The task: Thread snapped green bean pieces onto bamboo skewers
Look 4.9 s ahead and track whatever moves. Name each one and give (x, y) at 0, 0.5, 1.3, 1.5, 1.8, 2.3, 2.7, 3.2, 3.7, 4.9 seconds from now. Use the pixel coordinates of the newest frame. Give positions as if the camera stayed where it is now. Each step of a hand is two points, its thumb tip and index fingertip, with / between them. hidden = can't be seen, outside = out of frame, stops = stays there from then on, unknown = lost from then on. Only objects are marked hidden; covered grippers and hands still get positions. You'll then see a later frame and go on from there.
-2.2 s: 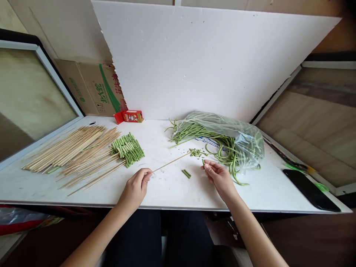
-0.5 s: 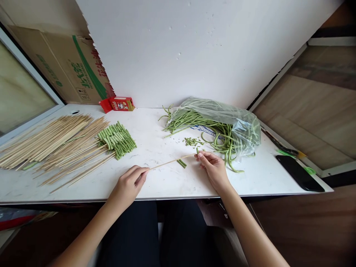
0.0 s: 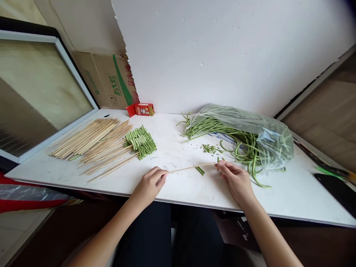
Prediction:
left hand: (165, 176)/(169, 175) (164, 175)/(169, 175) (165, 176)/(169, 175) (165, 176)/(169, 176) (165, 176)/(169, 176) (165, 177)/(170, 177) (165, 178)/(170, 177) (163, 178)/(166, 177) (154, 180)/(163, 181) (158, 178)/(164, 180)

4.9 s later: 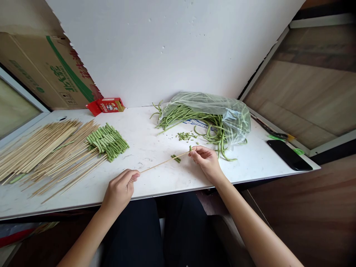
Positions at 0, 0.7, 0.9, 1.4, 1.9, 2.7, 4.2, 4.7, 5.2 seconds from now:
bamboo skewer: (166, 161) (167, 162) (168, 160) (167, 162) (169, 161) (168, 162) (159, 155) (163, 156) (163, 156)
green bean piece: (190, 150) (184, 154) (189, 150) (183, 153) (181, 154) (176, 156) (169, 148) (171, 152) (170, 153)
green bean piece: (177, 158) (177, 158) (177, 158) (177, 158) (177, 158) hidden (191, 145) stops
left hand: (132, 176)/(139, 176) (132, 177)/(139, 177) (139, 175)/(140, 174) (130, 178)/(138, 178) (139, 176)/(139, 176) (137, 175)/(139, 179) (134, 173)/(137, 172) stops
right hand: (191, 151)/(190, 153) (185, 156)/(185, 157) (188, 151)/(189, 156) (184, 156)/(184, 158) (181, 156)/(182, 160) (177, 160)/(178, 160) (191, 144)/(190, 144) (192, 144)/(191, 142) (192, 144)/(190, 141)

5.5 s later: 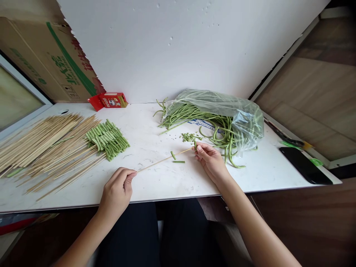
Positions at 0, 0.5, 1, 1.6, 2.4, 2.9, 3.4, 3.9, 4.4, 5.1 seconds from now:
right hand: (197, 148)/(196, 144) (196, 147)/(195, 147) (195, 148)/(194, 150) stops

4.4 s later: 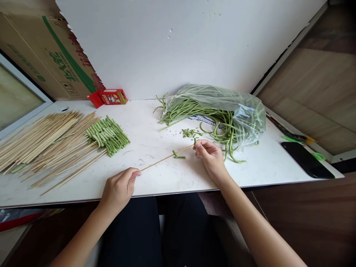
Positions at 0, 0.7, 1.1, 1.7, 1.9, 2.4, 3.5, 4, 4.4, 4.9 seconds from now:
green bean piece: (195, 142) (195, 142) (194, 143) (194, 140) (194, 140) (193, 143) (190, 145) (192, 143) (187, 148) (191, 143)
right hand: (196, 143)/(195, 147) (196, 143)/(194, 147) (195, 145)/(193, 147) (196, 143)/(194, 146) (195, 143)/(194, 147) (194, 145)/(192, 147) (190, 147)/(189, 150) (192, 145)/(192, 150) (187, 150)/(189, 156) (191, 145)/(191, 150)

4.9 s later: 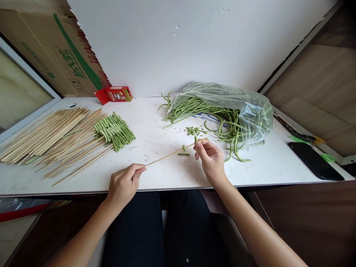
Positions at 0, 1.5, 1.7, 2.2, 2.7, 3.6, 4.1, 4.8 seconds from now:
bamboo skewer: (175, 153) (177, 155) (177, 153) (177, 154) (175, 155) (162, 147) (170, 151) (170, 152)
green bean piece: (184, 148) (185, 149) (188, 147) (188, 149) (185, 151) (175, 139) (179, 147) (179, 148)
green bean piece: (196, 140) (191, 146) (193, 143) (192, 144) (189, 147) (177, 138) (182, 146) (182, 147)
green bean piece: (184, 154) (184, 154) (184, 154) (184, 154) (184, 154) (187, 150) (203, 137) (202, 137)
left hand: (143, 169)/(143, 169) (141, 172)/(145, 174) (145, 173)/(145, 172) (144, 173)/(146, 172) (140, 171)/(143, 172) (136, 167)/(140, 162) (138, 168)/(144, 163) (138, 168)/(144, 164)
right hand: (197, 142)/(196, 147) (192, 148)/(192, 151) (193, 146)/(192, 149) (193, 146)/(193, 150) (189, 150)/(187, 153) (190, 150)/(190, 150) (204, 139)/(202, 139) (204, 139)/(201, 140)

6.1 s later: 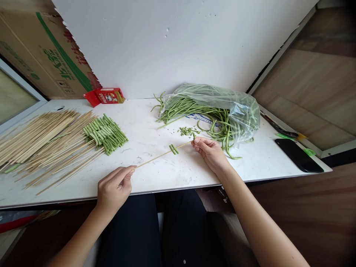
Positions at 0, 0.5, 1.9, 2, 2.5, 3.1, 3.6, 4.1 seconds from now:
green bean piece: (172, 150) (172, 150) (174, 152) (174, 151) (173, 151) (174, 155) stops
green bean piece: (175, 149) (174, 149) (176, 150) (177, 150) (175, 151) (177, 154) (176, 155) (175, 156)
green bean piece: (194, 138) (193, 139) (197, 140) (198, 140) (196, 139) (199, 144) (199, 146) (198, 147)
left hand: (130, 171)/(136, 169) (128, 171)/(135, 169) (127, 173)/(136, 169) (128, 173)/(136, 168) (126, 172)/(134, 168) (126, 173)/(135, 175) (123, 174)/(135, 174) (120, 175)/(133, 172)
right hand: (195, 140)/(194, 144) (193, 141)/(192, 145) (195, 142)/(197, 141) (196, 142)/(198, 140) (195, 143)/(195, 145) (196, 145)/(197, 144) (195, 145)/(196, 146) (195, 148)/(196, 148)

